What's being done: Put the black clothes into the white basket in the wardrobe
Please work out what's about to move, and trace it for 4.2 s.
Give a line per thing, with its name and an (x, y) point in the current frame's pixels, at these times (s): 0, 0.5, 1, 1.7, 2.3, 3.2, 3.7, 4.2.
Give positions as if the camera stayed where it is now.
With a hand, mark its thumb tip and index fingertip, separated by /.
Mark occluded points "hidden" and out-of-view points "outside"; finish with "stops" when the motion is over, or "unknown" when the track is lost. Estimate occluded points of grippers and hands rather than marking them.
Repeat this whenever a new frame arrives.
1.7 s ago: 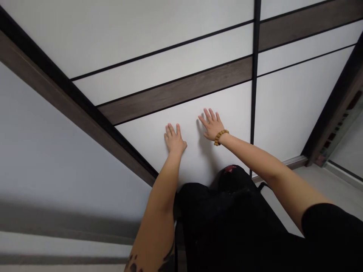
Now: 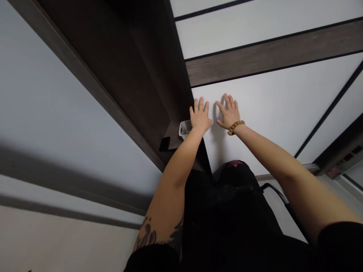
white sliding wardrobe door with brown stripe: (269, 79) (275, 83) (277, 80) (294, 84) (309, 83) (267, 112) stops
black folded fabric bundle (umbrella-like): (221, 195) (221, 195) (213, 195) (213, 195) (213, 195) (209, 181) (195, 127) (195, 126)
left hand: (209, 119)/(208, 101) (212, 169)/(217, 162) (204, 211)/(203, 188) (204, 207)/(203, 189) (204, 206)/(203, 189) (192, 185)/(195, 170) (185, 131)/(178, 121) (187, 129)/(179, 122)
right hand: (216, 120)/(215, 102) (222, 120)/(222, 100) (216, 123)/(227, 104) (232, 121)/(240, 104) (244, 119)/(253, 104) (217, 179)/(209, 169) (201, 125)/(199, 119) (196, 128)/(202, 120)

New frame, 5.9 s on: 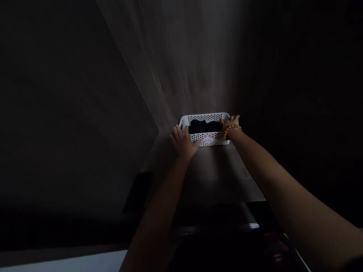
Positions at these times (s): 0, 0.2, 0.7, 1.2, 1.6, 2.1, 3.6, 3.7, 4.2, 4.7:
left hand: (200, 141)/(188, 127) (218, 184)/(212, 165) outside unknown

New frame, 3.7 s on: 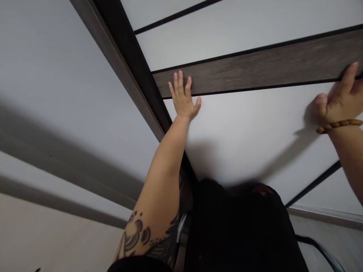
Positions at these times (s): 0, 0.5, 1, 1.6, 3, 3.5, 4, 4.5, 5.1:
white sliding wardrobe door with brown stripe: (255, 94) (259, 92) (262, 87) (252, 76) (250, 82) (236, 80) (235, 74) (267, 85) (275, 87)
left hand: (205, 94)/(192, 77) (200, 91)/(189, 77) (203, 90)/(191, 78) (209, 108)/(203, 95) (216, 132)/(203, 109) (221, 125)/(200, 103) (210, 121)/(194, 100) (217, 132)/(205, 110) (193, 121)/(181, 111)
right hand: (312, 98)/(344, 66) (301, 98)/(328, 69) (296, 98)/(323, 65) (310, 113)/(312, 88) (273, 136)/(284, 111) (252, 127)/(251, 103) (255, 123)/(257, 101) (238, 131)/(244, 110) (228, 135)/(235, 115)

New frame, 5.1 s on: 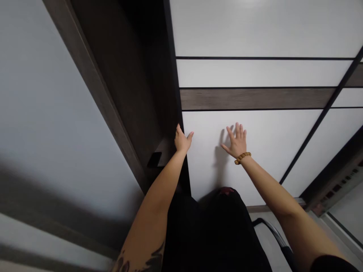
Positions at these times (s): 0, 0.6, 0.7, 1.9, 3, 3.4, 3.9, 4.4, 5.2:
white sliding wardrobe door with brown stripe: (252, 110) (255, 111) (256, 113) (259, 116) hidden hidden (248, 140) stops
black folded fabric bundle (umbrella-like): hidden (190, 130) (190, 130) (190, 130) (190, 130) (188, 130) (186, 137) (184, 145) (188, 142)
white perforated plastic basket: hidden (189, 133) (189, 133) (189, 133) (189, 133) (188, 132) (186, 139) (183, 148) (175, 149)
left hand: (192, 132)/(179, 123) (197, 139)/(194, 126) (197, 144)/(195, 132) (177, 191)/(179, 189) (178, 138)/(175, 131) (180, 135)/(176, 133) (177, 143)/(172, 140) (173, 154)/(168, 152) (168, 153)/(164, 145)
right hand: (222, 144)/(227, 127) (194, 150)/(202, 131) (197, 149)/(204, 131) (220, 144)/(228, 129) (194, 138)/(198, 130) (192, 134)/(197, 133) (193, 141)/(198, 140) (191, 148)/(199, 145) (191, 153)/(194, 146)

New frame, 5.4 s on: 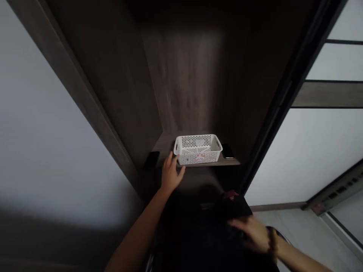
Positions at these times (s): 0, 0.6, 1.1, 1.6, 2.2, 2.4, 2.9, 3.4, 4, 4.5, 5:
white sliding wardrobe door with brown stripe: (318, 128) (318, 128) outside outside outside (354, 111) (333, 112) (316, 110) (313, 110) (307, 109) (306, 107)
black folded fabric bundle (umbrella-like): (213, 230) (229, 249) (234, 241) stops
left hand: (184, 167)/(180, 157) outside/(226, 245) (241, 192)/(239, 170) (297, 133)/(302, 119) (270, 133)/(282, 115) (264, 135)/(272, 115) (259, 139)/(259, 115) (247, 140)/(245, 116) (242, 139)/(236, 110) (237, 141)/(228, 110) (237, 140)/(224, 110)
right hand: (238, 240)/(224, 224) (265, 170)/(272, 150) (265, 144)/(284, 128) unknown

